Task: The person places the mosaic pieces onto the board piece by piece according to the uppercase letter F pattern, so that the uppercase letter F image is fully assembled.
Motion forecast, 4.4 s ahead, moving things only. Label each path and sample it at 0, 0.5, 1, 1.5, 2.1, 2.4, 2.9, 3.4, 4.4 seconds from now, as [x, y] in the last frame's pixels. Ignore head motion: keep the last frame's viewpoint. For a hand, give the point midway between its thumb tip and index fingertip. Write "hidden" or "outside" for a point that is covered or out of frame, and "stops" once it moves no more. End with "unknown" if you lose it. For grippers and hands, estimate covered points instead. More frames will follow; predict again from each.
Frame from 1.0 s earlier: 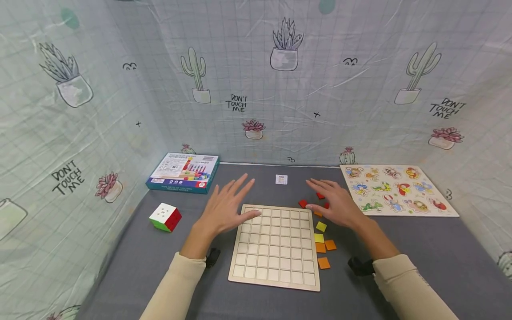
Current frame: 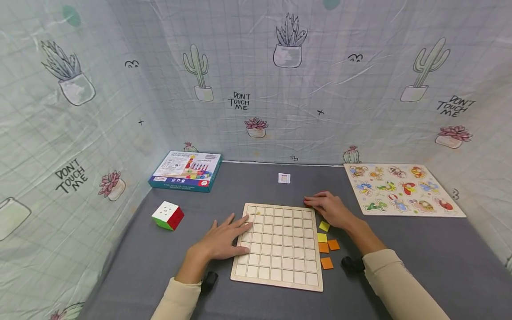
wooden grid board: [278, 244] [278, 245] [280, 242] [283, 238] stops
red square tile: [311, 203] [316, 203] [321, 204] [321, 205] [310, 203] [295, 209] [279, 210] [276, 212] [274, 213]
right hand: [308, 206] [316, 203] [317, 205] [319, 206] [308, 205] [293, 211] [276, 212] [273, 214] [272, 215]

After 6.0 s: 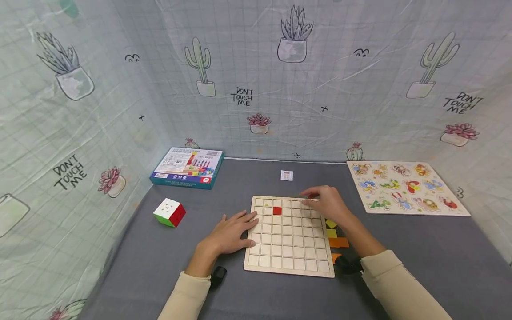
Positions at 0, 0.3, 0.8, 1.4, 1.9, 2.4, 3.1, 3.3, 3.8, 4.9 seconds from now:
red square tile: [336, 203] [336, 203] [335, 203] [335, 203] [334, 203] [335, 203] [313, 200] [303, 204] [291, 209] [286, 210]
right hand: [301, 200] [322, 200] [333, 203] [333, 205] [333, 204] [334, 204] [313, 201] [303, 206] [289, 211] [284, 212]

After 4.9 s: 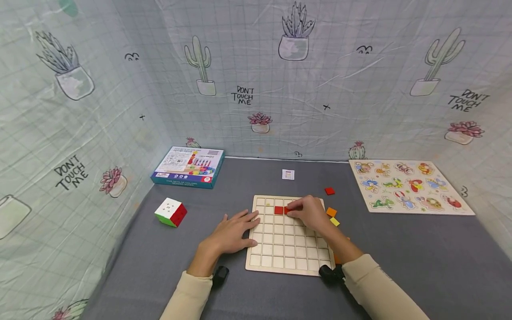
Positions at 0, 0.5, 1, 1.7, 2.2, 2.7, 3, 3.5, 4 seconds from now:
right hand: [286, 211] [285, 212] [285, 213] [286, 214] [293, 209] [319, 196] [324, 193] [325, 193] [329, 196]

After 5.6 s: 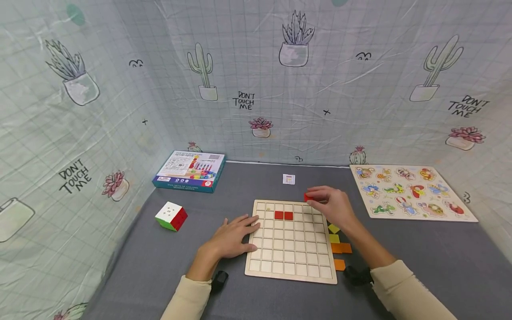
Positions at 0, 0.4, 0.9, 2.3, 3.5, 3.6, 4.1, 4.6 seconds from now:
red square tile: [307, 197] [303, 207] [298, 216] stops
right hand: [306, 200] [301, 210] [296, 217] [295, 219] [301, 213] [306, 208] [327, 212] [328, 219]

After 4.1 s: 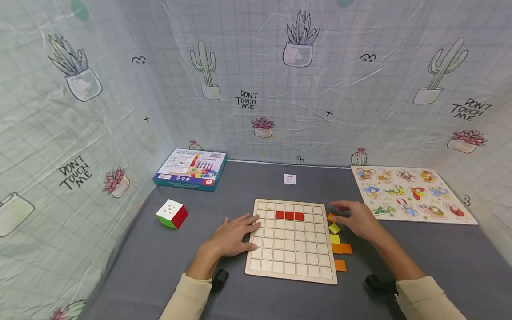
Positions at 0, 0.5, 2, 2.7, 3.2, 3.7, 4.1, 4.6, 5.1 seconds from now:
orange square tile: [331, 218] [332, 218] [312, 214] [283, 222] stops
right hand: [328, 212] [329, 220] [310, 216] [280, 224] [276, 225] [276, 227] [277, 228] [277, 228] [281, 225]

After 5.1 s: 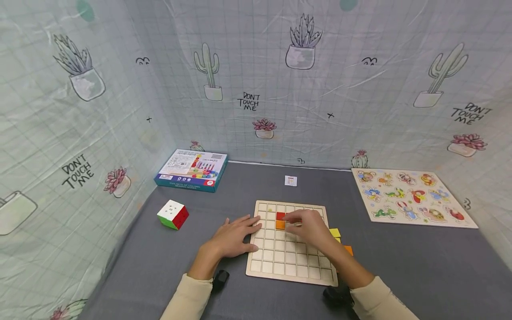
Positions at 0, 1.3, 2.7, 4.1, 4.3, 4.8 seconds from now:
orange square tile: [349, 251] [347, 251] [342, 242] [280, 236] stops
right hand: [283, 226] [343, 251] [339, 243] [277, 237] stops

